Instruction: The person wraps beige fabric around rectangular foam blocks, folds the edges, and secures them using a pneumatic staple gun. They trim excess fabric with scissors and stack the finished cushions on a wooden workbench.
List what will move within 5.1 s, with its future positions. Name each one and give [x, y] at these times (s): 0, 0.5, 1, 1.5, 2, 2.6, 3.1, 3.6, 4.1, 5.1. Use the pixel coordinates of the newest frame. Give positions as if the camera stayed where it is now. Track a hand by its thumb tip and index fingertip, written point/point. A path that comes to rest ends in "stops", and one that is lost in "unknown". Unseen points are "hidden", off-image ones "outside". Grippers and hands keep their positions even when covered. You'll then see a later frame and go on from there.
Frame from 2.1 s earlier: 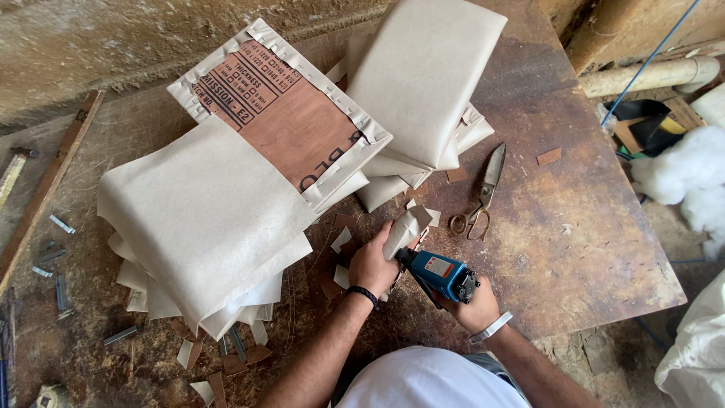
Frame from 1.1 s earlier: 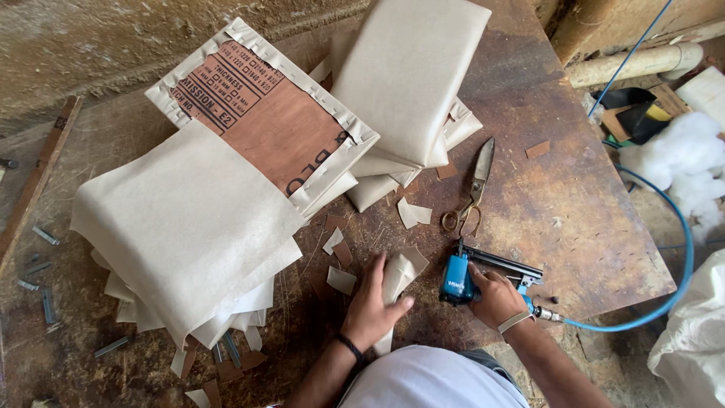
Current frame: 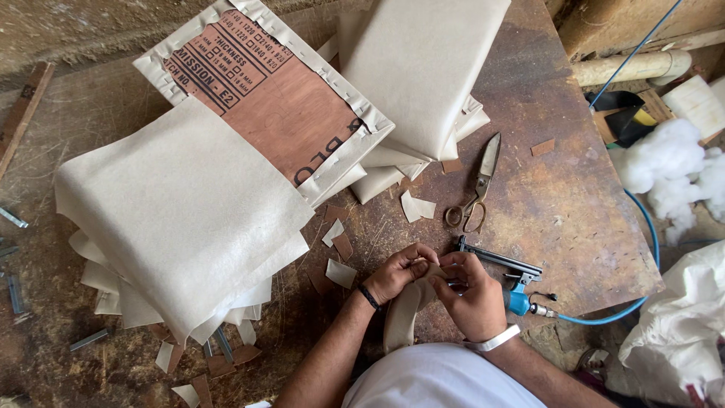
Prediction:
blue pneumatic staple gun: [506, 286] [506, 286] [506, 286] [506, 286] [466, 276] [431, 290] [420, 310] [407, 326] [450, 294] [435, 372]
small square beige cushion: [406, 306] [405, 310] [406, 303] [395, 300] [393, 310] [394, 314] [399, 308] [400, 297] [385, 276] [378, 229]
left hand: [427, 266]/[434, 262] [440, 263]/[433, 269] [431, 269]/[427, 252] [405, 266]/[397, 259] [396, 273]/[388, 265] [402, 284]/[393, 258] [393, 298]/[382, 271] [398, 313]/[383, 272] [390, 283]/[372, 247] [373, 276]/[360, 254]
right hand: [434, 284]/[444, 264] [441, 282]/[440, 283] [424, 266]/[420, 273] [428, 274]/[427, 279] [474, 305]/[481, 267] [448, 313]/[458, 305] [443, 324]/[447, 316] [434, 337]/[435, 327] [466, 302]/[464, 273] [372, 262]/[365, 265]

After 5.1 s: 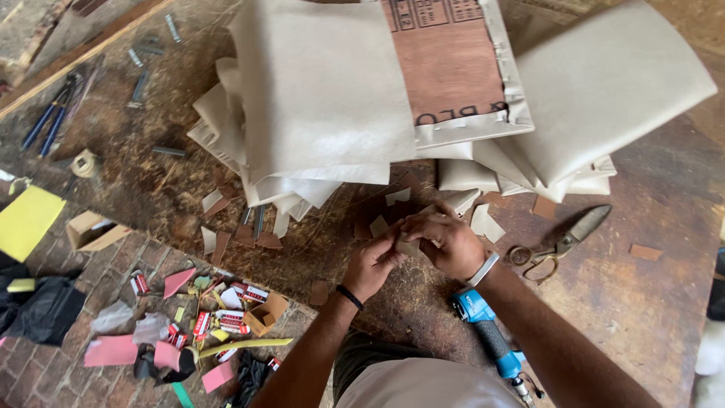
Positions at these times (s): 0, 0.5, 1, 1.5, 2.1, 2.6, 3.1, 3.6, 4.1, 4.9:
blue pneumatic staple gun: [489, 334] [489, 334] [489, 334] [489, 334] [488, 310] [496, 294] [430, 274] [467, 293] [487, 319] [487, 319]
small square beige cushion: [436, 218] [433, 214] [435, 213] [428, 213] [428, 216] [428, 214] [429, 207] [424, 233] [427, 243] [431, 237]
left hand: [403, 253]/[404, 229] [404, 247]/[405, 236] [399, 243]/[397, 239] [398, 247]/[390, 217] [406, 243]/[397, 209] [406, 243]/[398, 206] [398, 241]/[396, 201] [401, 260]/[398, 224] [413, 236]/[425, 221] [418, 257]/[429, 214]
right hand: [413, 239]/[406, 237] [415, 241]/[410, 238] [416, 231]/[407, 233] [402, 243]/[394, 238] [459, 297]/[469, 280] [475, 320]/[495, 310] [428, 298]/[433, 290] [460, 310]/[485, 279] [425, 252]/[414, 249] [424, 257]/[418, 249]

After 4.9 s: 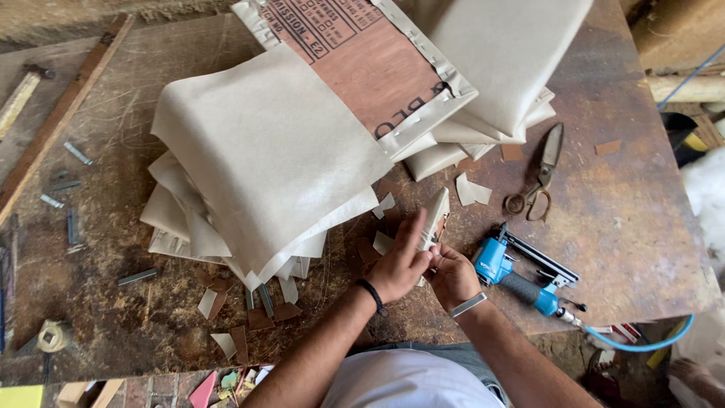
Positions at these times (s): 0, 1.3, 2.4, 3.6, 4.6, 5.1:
blue pneumatic staple gun: [520, 275] [493, 274] [471, 281] [544, 250] stops
small square beige cushion: [432, 227] [441, 294] [452, 280] [442, 261] [464, 249] [433, 241]
left hand: [431, 252]/[420, 207] [429, 296]/[410, 254] [432, 310]/[415, 260] [438, 281]/[417, 261] [437, 302]/[432, 281] [415, 256]/[397, 238]
right hand: [434, 248]/[425, 243] [510, 308]/[510, 296] [496, 315]/[501, 305] [454, 276]/[470, 233] [500, 232]/[477, 213] [463, 239]/[469, 190]

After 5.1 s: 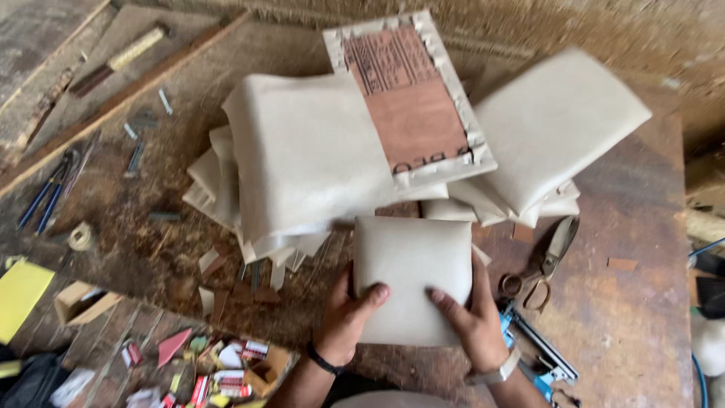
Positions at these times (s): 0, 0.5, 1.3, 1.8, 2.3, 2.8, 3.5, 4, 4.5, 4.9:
small square beige cushion: [412, 280] [355, 206] [295, 163] [305, 178] [333, 54] [400, 64] stops
beige fabric sheet: [312, 153] [281, 134] [305, 101] [304, 103] [295, 213] [280, 196] [352, 163] [343, 187] [335, 192] [427, 308]
yellow foam block with wooden backing: hidden hidden [336, 167] [336, 167] [328, 170] [320, 151] hidden hidden hidden hidden
left hand: [388, 285]/[384, 266] [307, 232]/[299, 195] [257, 175]/[281, 174] [258, 184]/[286, 183] [303, 55]/[304, 40] [200, 85]/[192, 67] [306, 156]/[341, 144] [309, 168]/[252, 137] [289, 194]/[259, 162] [394, 295]/[370, 264]
right hand: [439, 289]/[464, 248] [463, 279]/[448, 270] [308, 93]/[324, 108] [320, 132]/[320, 136] [306, 165]/[314, 156] [308, 162]/[313, 158] [332, 162]/[327, 144] [382, 160]/[396, 136] [366, 195]/[387, 184] [449, 314]/[459, 303]

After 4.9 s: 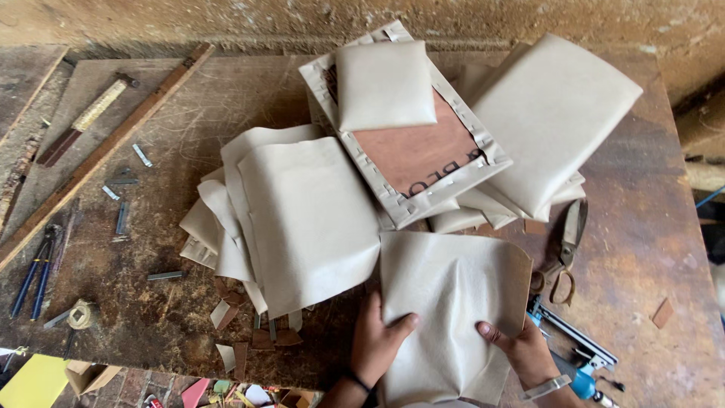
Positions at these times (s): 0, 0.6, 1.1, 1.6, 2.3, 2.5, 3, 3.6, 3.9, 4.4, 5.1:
blue pneumatic staple gun: [572, 354] [572, 354] [572, 354] [572, 354] [572, 354] [572, 354] [572, 354] [572, 354] [572, 354] [566, 351] [520, 298]
beige fabric sheet: [451, 315] [426, 302] [425, 299] [424, 297] [431, 298] [428, 302] [435, 308] [443, 311] [430, 312] [418, 308] [425, 307]
yellow foam block with wooden backing: hidden hidden hidden hidden hidden hidden hidden [468, 325] [454, 331] [449, 309] [454, 319]
left hand: [419, 315]/[387, 285] [387, 292]/[380, 299] [374, 302]/[367, 294] [378, 304]/[371, 300] [405, 309]/[386, 290] [405, 289]/[382, 286] [425, 276]/[434, 280] [442, 274]/[438, 248] [444, 275]/[429, 245] [433, 283]/[412, 246] [444, 280]/[425, 237]
right hand: [477, 323]/[484, 307] [474, 300]/[477, 302] [485, 297]/[486, 290] [476, 289]/[475, 284] [455, 310]/[468, 283] [462, 301]/[473, 289] [440, 301]/[434, 306] [467, 248]/[452, 257] [467, 251]/[449, 256] [495, 343]/[513, 324] [486, 311]/[482, 301]

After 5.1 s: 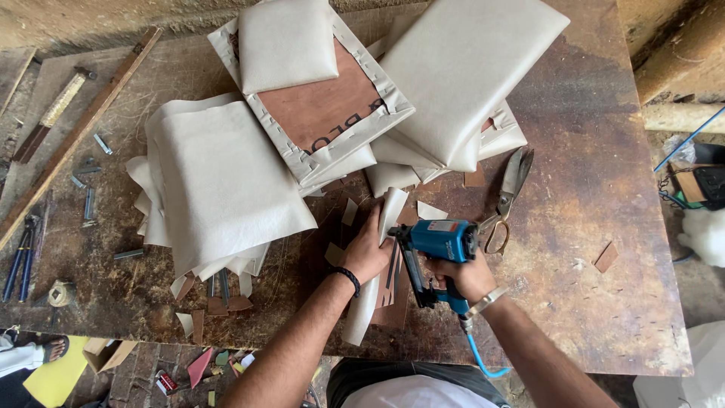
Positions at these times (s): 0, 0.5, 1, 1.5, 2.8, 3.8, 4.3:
blue pneumatic staple gun: [439, 247] [442, 266] [475, 300] [475, 300] [469, 293] [431, 288] [419, 308]
beige fabric sheet: [376, 267] [382, 267] [388, 270] [392, 261] [398, 254] [388, 253] [387, 251]
yellow foam block with wooden backing: [391, 274] [396, 269] [403, 265] [406, 254] [407, 254] [402, 256] [399, 258]
left hand: [393, 241]/[374, 200] [396, 244]/[380, 201] [376, 236]/[388, 219] [385, 284]/[375, 248] [394, 283]/[385, 237] [385, 288]/[373, 234] [381, 296]/[363, 232]
right hand: [430, 267]/[427, 257] [440, 290]/[452, 267] [390, 315]/[400, 264] [396, 309]/[399, 263] [437, 294]/[454, 280] [429, 309]/[429, 290] [422, 328]/[425, 314]

